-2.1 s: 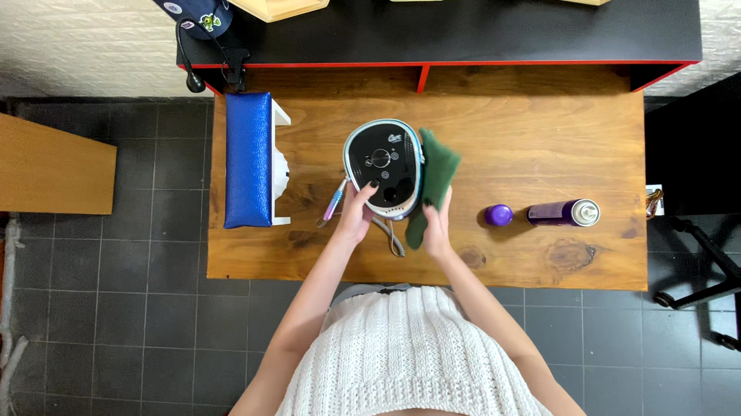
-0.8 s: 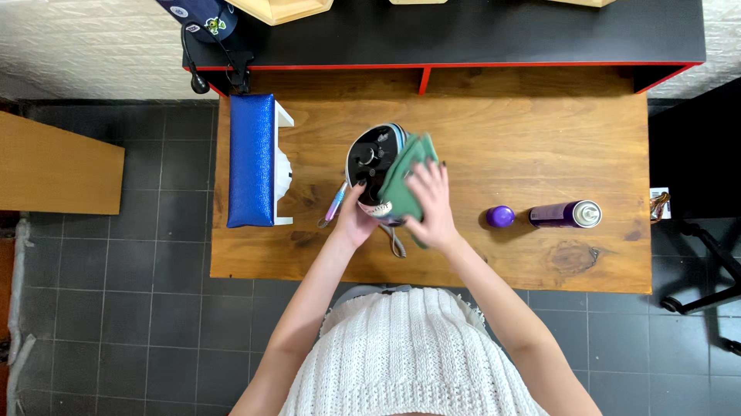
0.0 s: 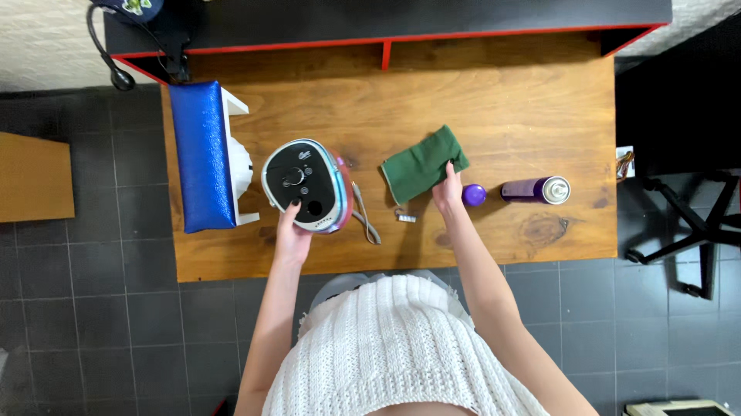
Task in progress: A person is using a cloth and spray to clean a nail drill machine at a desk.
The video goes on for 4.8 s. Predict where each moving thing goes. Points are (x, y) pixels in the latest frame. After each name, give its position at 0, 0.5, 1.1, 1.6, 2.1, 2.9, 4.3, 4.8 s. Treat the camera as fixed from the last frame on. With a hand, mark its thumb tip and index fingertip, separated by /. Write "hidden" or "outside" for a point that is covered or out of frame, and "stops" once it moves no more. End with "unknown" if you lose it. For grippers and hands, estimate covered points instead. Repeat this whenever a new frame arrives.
pink and blue nail drill machine with black top: (306, 185) (303, 191) (303, 196) (307, 194) (318, 185) (332, 174) (348, 179) (349, 192)
green cloth: (424, 165) (424, 164) (419, 163) (417, 166) (414, 150) (371, 160) (383, 156) (381, 161)
left hand: (299, 198)/(294, 187) (297, 204)/(293, 193) (296, 210)/(294, 199) (300, 206)/(299, 195) (305, 198)/(308, 190) (321, 184)/(334, 176) (348, 194)/(326, 167) (353, 206)/(330, 173)
right hand: (449, 157)/(454, 149) (444, 161)/(450, 156) (430, 173)/(435, 164) (414, 201)/(419, 168) (423, 168)/(430, 150) (356, 198)/(365, 140) (370, 191)/(366, 151) (378, 198)/(365, 158)

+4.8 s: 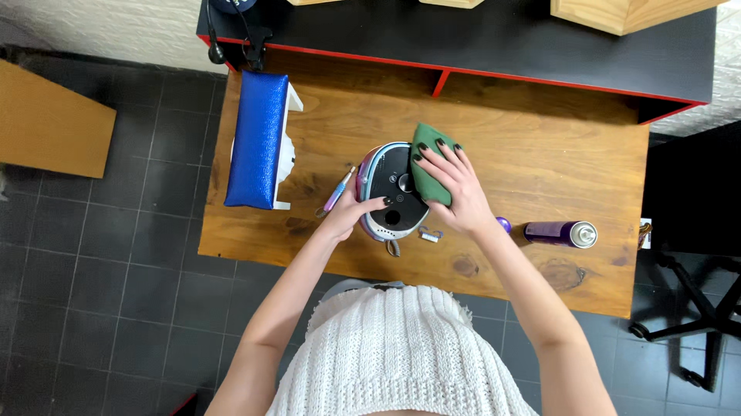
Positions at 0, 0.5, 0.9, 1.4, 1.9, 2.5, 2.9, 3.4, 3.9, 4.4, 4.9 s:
pink and blue nail drill machine with black top: (393, 191) (395, 182) (398, 182) (406, 173) (412, 208) (402, 201) (417, 186) (402, 198) (383, 168) (383, 172) (417, 195)
green cloth: (432, 165) (432, 194) (440, 184) (414, 221) (449, 172) (443, 170) (470, 163) (452, 166) (407, 203) (430, 208) (470, 179)
left hand: (395, 203)/(377, 171) (390, 192)/(374, 166) (396, 195)/(377, 165) (395, 188)/(374, 169) (404, 226)/(390, 181) (393, 214)/(380, 181) (365, 185)/(377, 179) (369, 186)/(387, 185) (363, 171)/(370, 166) (355, 176)/(362, 170) (357, 184)/(378, 167)
right hand: (421, 199)/(417, 160) (412, 236)/(415, 192) (415, 214)/(423, 178) (386, 264)/(389, 224) (451, 190)/(436, 163) (449, 182)/(432, 156) (457, 178)/(457, 168) (440, 180)/(439, 172) (383, 248)/(387, 205) (403, 245)/(414, 211) (442, 200)/(456, 165)

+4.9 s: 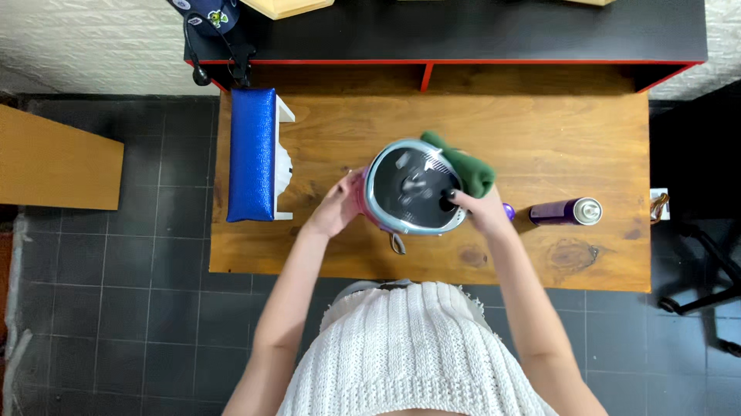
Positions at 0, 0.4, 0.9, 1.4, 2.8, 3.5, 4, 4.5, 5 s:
pink and blue nail drill machine with black top: (411, 187) (410, 186) (393, 179) (386, 177) (389, 174) (406, 176) (412, 178) stops
green cloth: (462, 165) (474, 144) (428, 177) (434, 170) (426, 189) (456, 164) (464, 182) stops
left hand: (350, 183)/(371, 164) (379, 184)/(386, 184) (369, 172)/(384, 181) (364, 181)/(378, 187) (372, 180)/(392, 188) (395, 193)/(390, 188) (400, 200)/(386, 170) (403, 237)/(398, 175) (389, 223)/(367, 143)
right hand: (436, 189)/(447, 153) (463, 162)/(475, 141) (425, 227)/(413, 187) (421, 224)/(420, 177) (402, 222)/(402, 196) (465, 182)/(455, 176) (442, 203)/(432, 188) (446, 203)/(434, 197) (449, 197)/(429, 196)

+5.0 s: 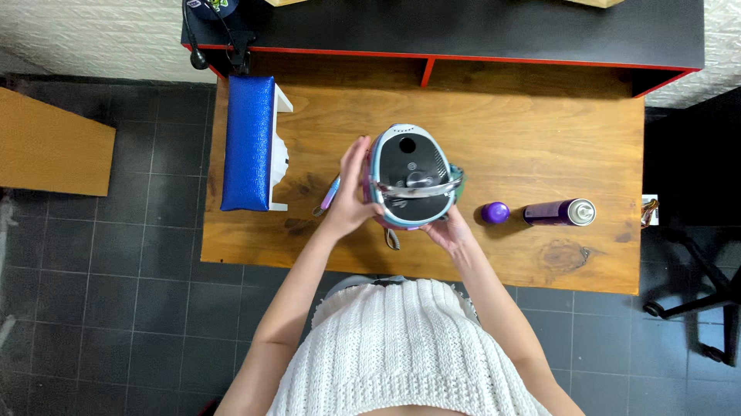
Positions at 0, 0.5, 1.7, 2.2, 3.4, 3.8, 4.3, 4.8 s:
pink and blue nail drill machine with black top: (410, 177) (402, 184) (402, 182) (386, 177) (389, 182) (400, 185) (394, 172) (389, 154)
green cloth: (459, 183) (452, 158) (447, 150) (443, 166) (446, 188) (455, 180) (446, 160) (420, 188)
left hand: (386, 217)/(366, 136) (377, 173)/(384, 172) (371, 170)/(385, 175) (371, 171)/(361, 163) (374, 175)/(372, 174) (374, 172)/(387, 176) (358, 163)/(381, 167) (360, 155)/(377, 169)
right hand: (445, 194)/(425, 192) (450, 171)/(444, 169) (447, 170)/(443, 151) (431, 196)/(435, 163) (431, 222)/(431, 192) (457, 185)/(465, 166) (438, 190)/(440, 176) (391, 220)/(397, 194)

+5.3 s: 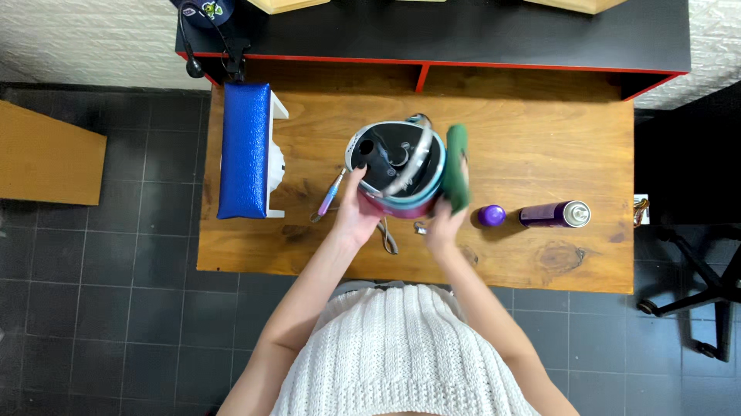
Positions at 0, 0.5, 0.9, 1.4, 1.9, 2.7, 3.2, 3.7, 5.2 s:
pink and blue nail drill machine with black top: (396, 165) (406, 177) (414, 194) (398, 184) (405, 192) (408, 197) (394, 182) (416, 192) (419, 206)
green cloth: (456, 169) (408, 185) (449, 145) (472, 150) (447, 146) (451, 154) (456, 182) (479, 166) (468, 165)
left hand: (367, 162)/(381, 165) (375, 165)/(396, 172) (379, 178)/(392, 187) (377, 171)/(378, 171) (391, 180)/(387, 181) (390, 194)/(384, 171) (370, 184)/(365, 159) (368, 196)/(373, 171) (403, 215)/(397, 198)
right hand: (448, 181)/(462, 168) (413, 241)/(392, 201) (471, 166)/(472, 159) (478, 170)/(472, 168) (454, 165)/(448, 139) (457, 163)/(450, 156) (436, 213)/(451, 190) (458, 199)/(464, 176) (465, 175)/(469, 160)

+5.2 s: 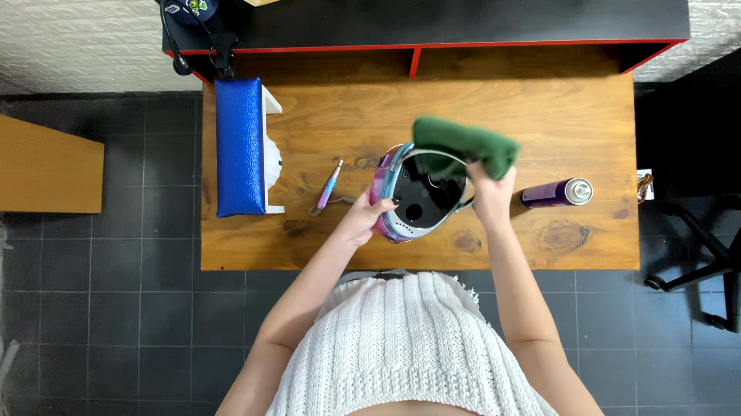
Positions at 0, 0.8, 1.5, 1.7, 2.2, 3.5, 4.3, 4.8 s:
pink and blue nail drill machine with black top: (417, 192) (423, 183) (403, 157) (408, 156) (410, 179) (396, 169) (392, 160) (392, 140)
green cloth: (464, 146) (465, 131) (460, 162) (460, 163) (464, 164) (449, 168) (450, 163) (441, 193)
left hand: (402, 202)/(394, 185) (401, 198)/(400, 181) (380, 183)/(385, 166) (404, 189)/(390, 157) (375, 168)/(379, 153) (372, 173)/(362, 155) (355, 165)/(363, 161) (355, 147)/(359, 136)
right hand: (461, 156)/(465, 140) (460, 153)/(470, 126) (448, 190)/(449, 174) (442, 195)/(441, 184) (439, 199)/(456, 171) (438, 208)/(437, 178) (450, 195)/(453, 156) (458, 194)/(458, 183)

